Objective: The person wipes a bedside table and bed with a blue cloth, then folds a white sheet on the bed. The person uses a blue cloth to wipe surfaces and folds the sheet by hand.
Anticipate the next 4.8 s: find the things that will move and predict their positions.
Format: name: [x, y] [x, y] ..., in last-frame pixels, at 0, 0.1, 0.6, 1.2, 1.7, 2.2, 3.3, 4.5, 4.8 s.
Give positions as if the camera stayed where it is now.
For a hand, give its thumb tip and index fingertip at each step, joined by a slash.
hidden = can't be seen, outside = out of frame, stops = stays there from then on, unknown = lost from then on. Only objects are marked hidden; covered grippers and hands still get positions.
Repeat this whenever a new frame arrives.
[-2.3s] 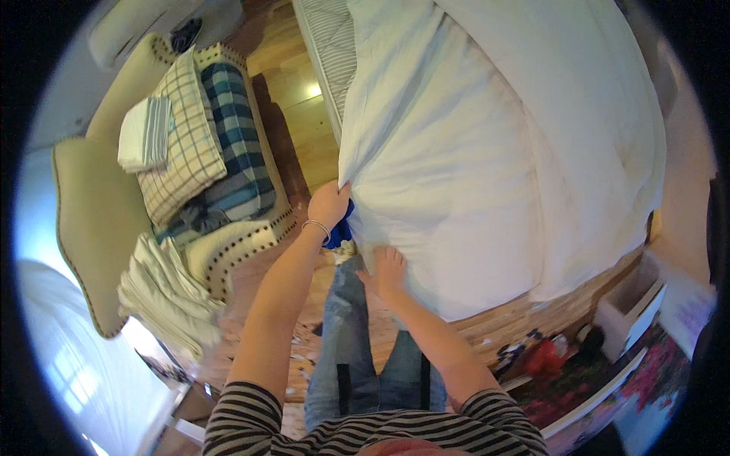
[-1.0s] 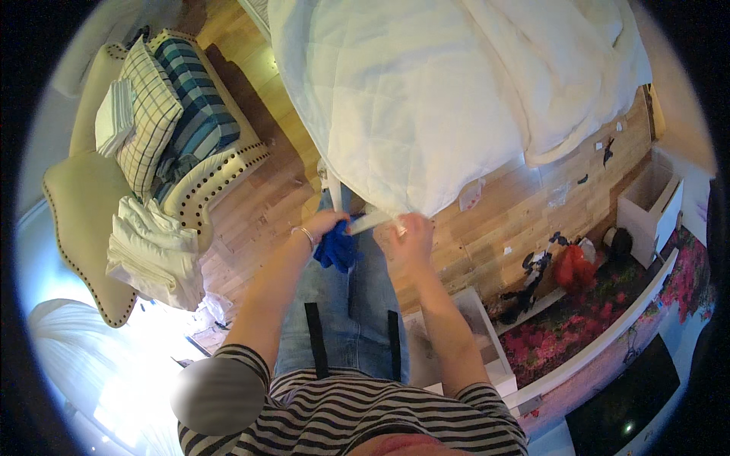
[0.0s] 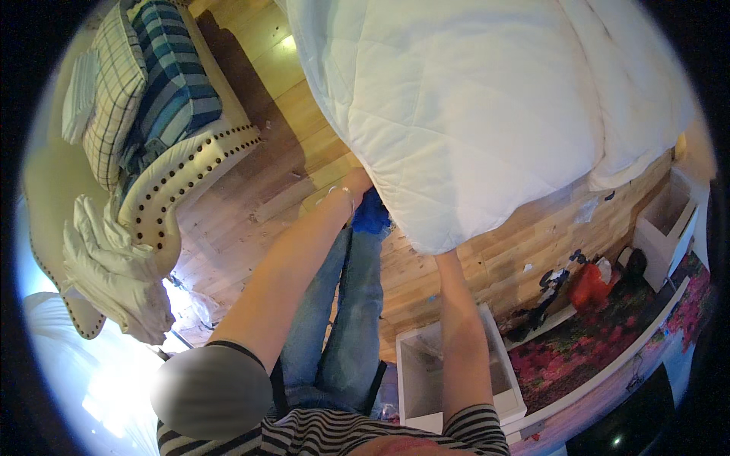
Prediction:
blue cloth: [371, 213] [376, 206] [343, 205] [255, 146] [265, 21] outside hidden hidden hidden
white quilted mattress pad: [456, 120] [459, 121] [458, 90] [458, 90] outside outside outside hidden hidden
left hand: [369, 163]/[371, 165] [366, 153]/[368, 154] [359, 159]/[354, 163] [274, 86]/[272, 93] outside outside unknown
right hand: [428, 216]/[434, 203] [427, 211]/[434, 200] [381, 232]/[391, 214] [285, 61]/[306, 22] outside outside unknown

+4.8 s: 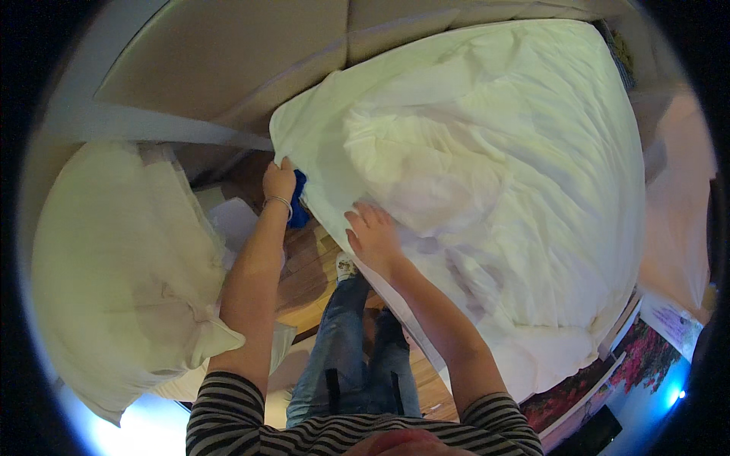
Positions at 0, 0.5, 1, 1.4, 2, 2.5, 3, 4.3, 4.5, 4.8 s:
blue cloth: [298, 199] [370, 268] [438, 315] [537, 373] outside [540, 432] [522, 400] [536, 418] [544, 441] [538, 446]
white quilted mattress pad: [331, 171] [573, 269] stops
white duvet: [502, 182] [520, 197] [591, 273] [607, 334] [582, 390] [585, 389] [586, 367] [579, 383] [582, 396] [580, 385]
left hand: [286, 156]/[281, 161] [375, 221]/[365, 205] [510, 276]/[491, 252] [575, 367]/[583, 351] outside [554, 427]/[555, 425] [542, 404]/[537, 394] [546, 421]/[543, 414] [525, 455]/[528, 448] [547, 446]/[551, 436]
right hand: [352, 233]/[351, 212] [405, 219]/[400, 215] [469, 352]/[469, 345] [531, 410]/[533, 402] [516, 449]/[517, 445] [536, 408]/[560, 413] [524, 394]/[532, 389] [521, 435]/[534, 432] [536, 429]/[552, 428] [547, 411]/[552, 403]

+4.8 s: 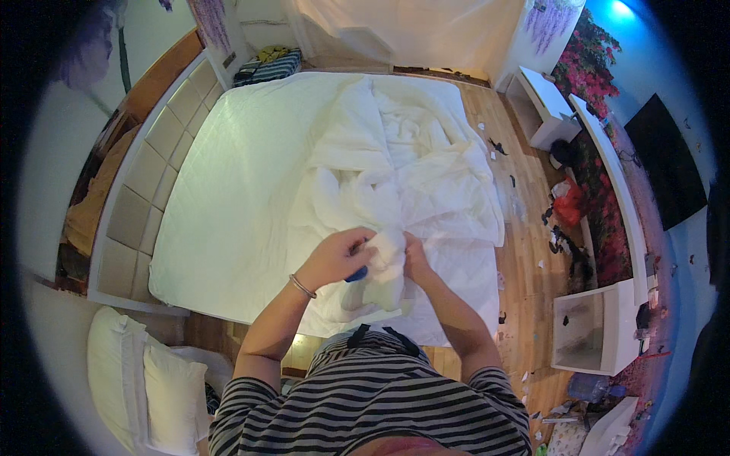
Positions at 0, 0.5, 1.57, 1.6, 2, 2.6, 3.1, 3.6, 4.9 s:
blue cloth: [356, 274] [389, 285] [327, 293] [325, 291] [350, 305] [385, 358] [391, 392] [435, 440] [379, 444]
white duvet: [394, 182] [459, 207] [408, 196] [405, 190] [409, 205] [386, 234] stops
left hand: [376, 256]/[371, 245] [419, 267]/[421, 241] [318, 260]/[318, 246] [316, 255]/[313, 241] [320, 274]/[323, 274] [347, 389]/[352, 377] [386, 422]/[380, 415] outside/[436, 452] [423, 455]/outside
right hand: [398, 241]/[389, 232] [587, 249]/[594, 243] [403, 270]/[402, 251] [409, 268]/[407, 251] [422, 263]/[411, 243] [393, 372]/[375, 370] [394, 410]/[388, 406] [440, 445]/[418, 451] [413, 450]/[397, 440]

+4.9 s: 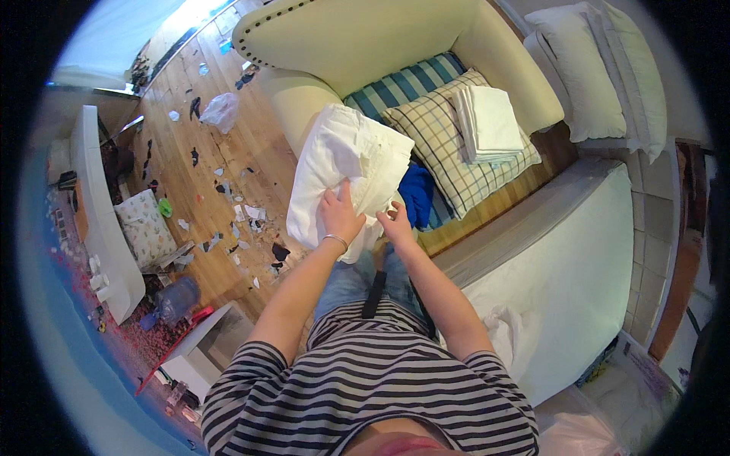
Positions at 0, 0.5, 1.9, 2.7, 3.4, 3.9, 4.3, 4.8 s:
white bed sheet: [351, 177] [336, 176] [496, 281] [509, 397] [522, 387] [581, 331] [560, 315] [592, 361]
left hand: [361, 214]/[346, 183] [286, 187]/[292, 175] [457, 234]/[456, 223] [527, 381]/[553, 371] [532, 396]/[536, 386] [566, 344]/[569, 343] [559, 335]/[559, 337] [582, 350]/[587, 340]
right hand: [376, 212]/[393, 204] [369, 203]/[383, 201] [492, 326]/[494, 319] [490, 399]/[494, 396] [504, 378]/[507, 377] [555, 352]/[549, 340] [542, 320]/[539, 314] [582, 376]/[572, 372]

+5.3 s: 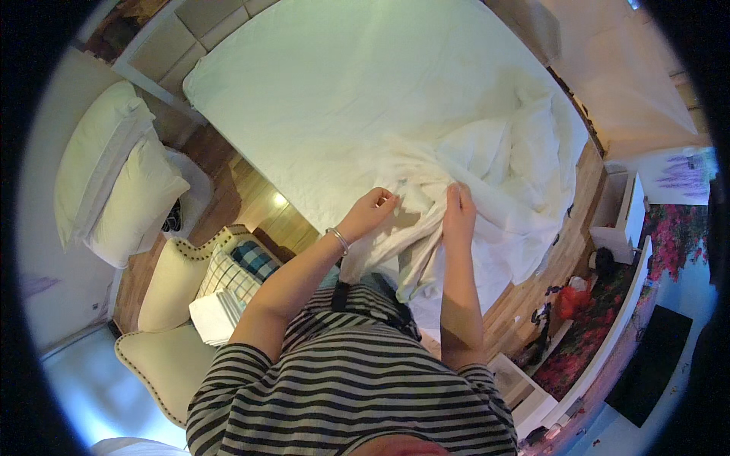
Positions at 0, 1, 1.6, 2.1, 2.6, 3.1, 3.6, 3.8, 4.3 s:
white bed sheet: [405, 211] [377, 138] [390, 175] [373, 170] [385, 183] [361, 189] [351, 148] [379, 144] [344, 186]
left hand: [397, 198]/[393, 205] [270, 61]/[269, 52] [384, 186]/[385, 180] [294, 85]/[302, 90] [370, 169]/[377, 154] [340, 202]/[344, 198] [295, 115]/[290, 107] [327, 150]/[320, 140] [322, 192]/[323, 176]
right hand: [452, 186]/[445, 190] [496, 152]/[484, 164] [403, 179]/[401, 191] [471, 173]/[461, 161] [405, 175]/[400, 185] [379, 207]/[389, 188] [443, 101]/[444, 87] [504, 71]/[505, 59] [360, 228]/[366, 202]

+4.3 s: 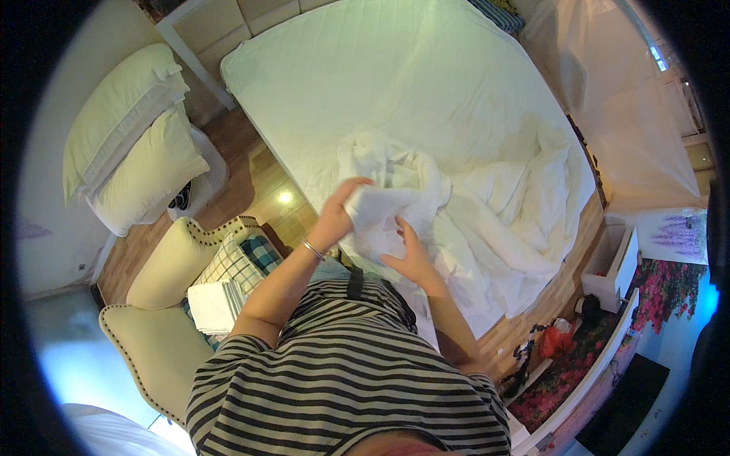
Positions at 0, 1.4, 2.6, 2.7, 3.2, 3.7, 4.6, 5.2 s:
white bed sheet: [386, 205] [415, 145] [414, 199] [432, 208] [412, 182] [469, 179] [423, 93] [406, 108]
left hand: [364, 206]/[367, 191] [393, 139]/[384, 136] [393, 215]/[389, 219] [382, 181]/[375, 185] [366, 21]/[382, 24] [471, 146]/[481, 116] [369, 3]/[374, 7] [438, 91]/[449, 75]
right hand: [388, 246]/[398, 223] [522, 152]/[517, 139] [483, 211]/[488, 204] [499, 198]/[506, 192] [448, 210]/[453, 202] [506, 152]/[516, 142] [518, 145]/[524, 142] [443, 57]/[452, 42]

